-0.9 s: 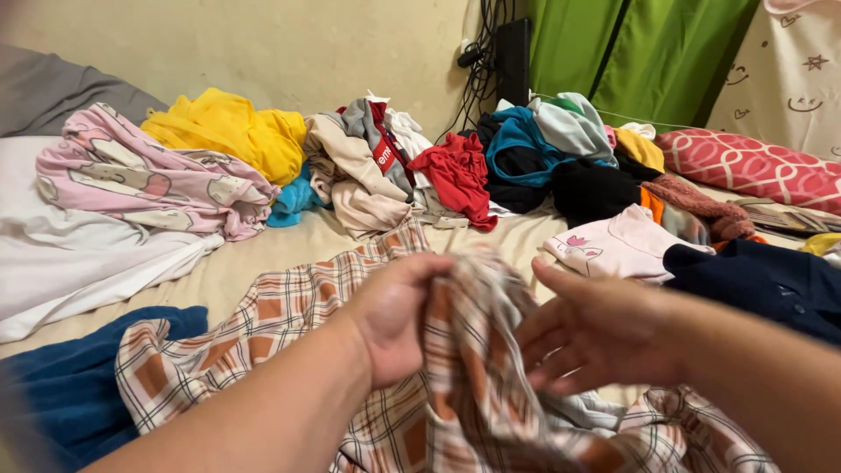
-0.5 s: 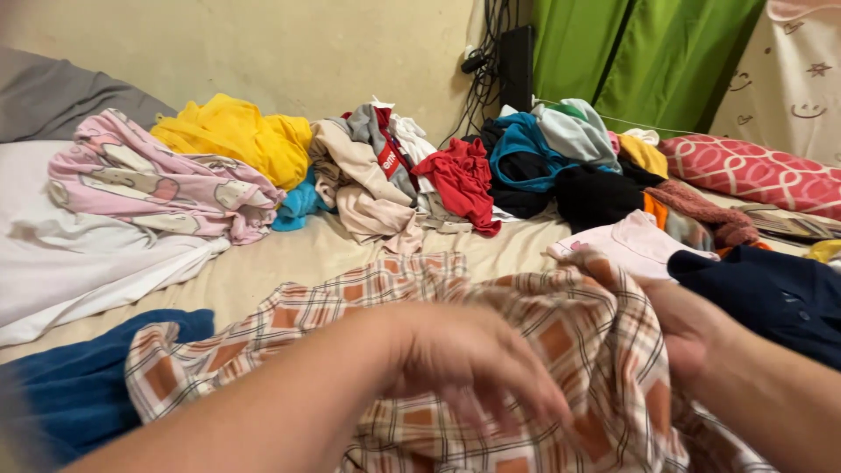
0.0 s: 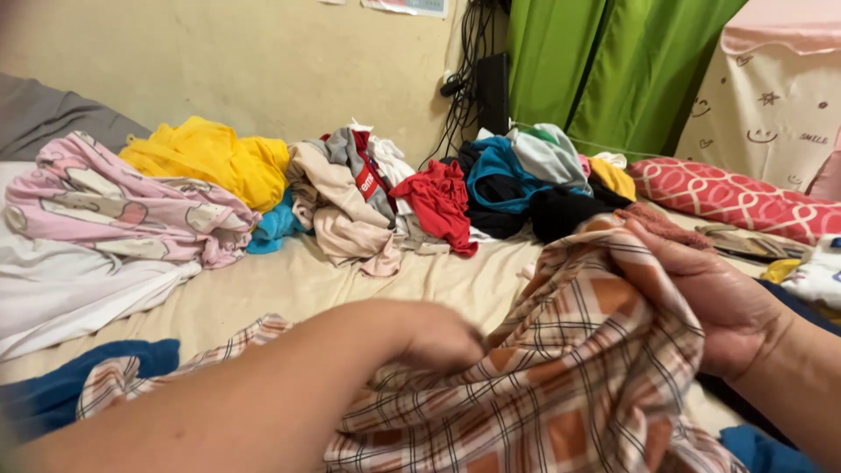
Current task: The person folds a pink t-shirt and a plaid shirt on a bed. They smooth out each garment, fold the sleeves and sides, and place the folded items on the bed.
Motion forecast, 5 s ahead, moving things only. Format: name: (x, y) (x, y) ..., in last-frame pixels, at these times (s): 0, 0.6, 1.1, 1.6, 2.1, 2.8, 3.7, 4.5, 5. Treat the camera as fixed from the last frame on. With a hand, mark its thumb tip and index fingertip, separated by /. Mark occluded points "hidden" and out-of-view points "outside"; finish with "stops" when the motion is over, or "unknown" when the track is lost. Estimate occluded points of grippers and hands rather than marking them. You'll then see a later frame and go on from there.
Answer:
orange and white plaid shirt: (526, 381) (499, 346) (429, 346) (396, 384) (402, 345) (389, 266) (387, 394) (384, 391) (391, 394)
left hand: (477, 369)/(481, 362) (296, 413)/(290, 376) (163, 280)/(156, 278) (242, 323)/(289, 381) (325, 198)/(395, 215) (235, 238)/(296, 256) outside (228, 288)/(220, 301) (276, 301)/(268, 311)
right hand: (631, 221)/(603, 212) (702, 176)/(675, 186) (655, 231)/(635, 231) (574, 332)/(545, 371) (491, 220)/(447, 238) (565, 265)/(542, 261) (719, 448)/(719, 441) (553, 280)/(552, 290) (516, 268)/(513, 276)

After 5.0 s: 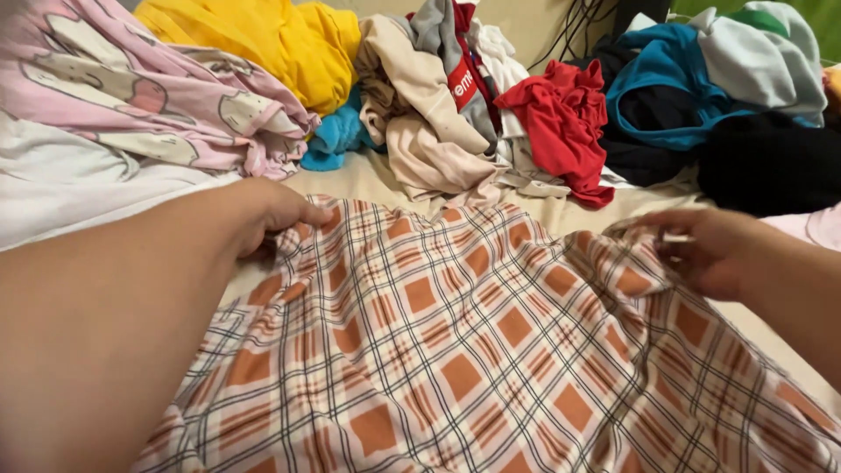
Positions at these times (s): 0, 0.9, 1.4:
orange and white plaid shirt: (460, 348) (515, 366) (505, 345)
left hand: (331, 217)/(322, 228) (424, 256)/(410, 276) (344, 194)/(332, 121)
right hand: (654, 215)/(645, 226) (731, 265)/(706, 280) (751, 283)/(750, 264)

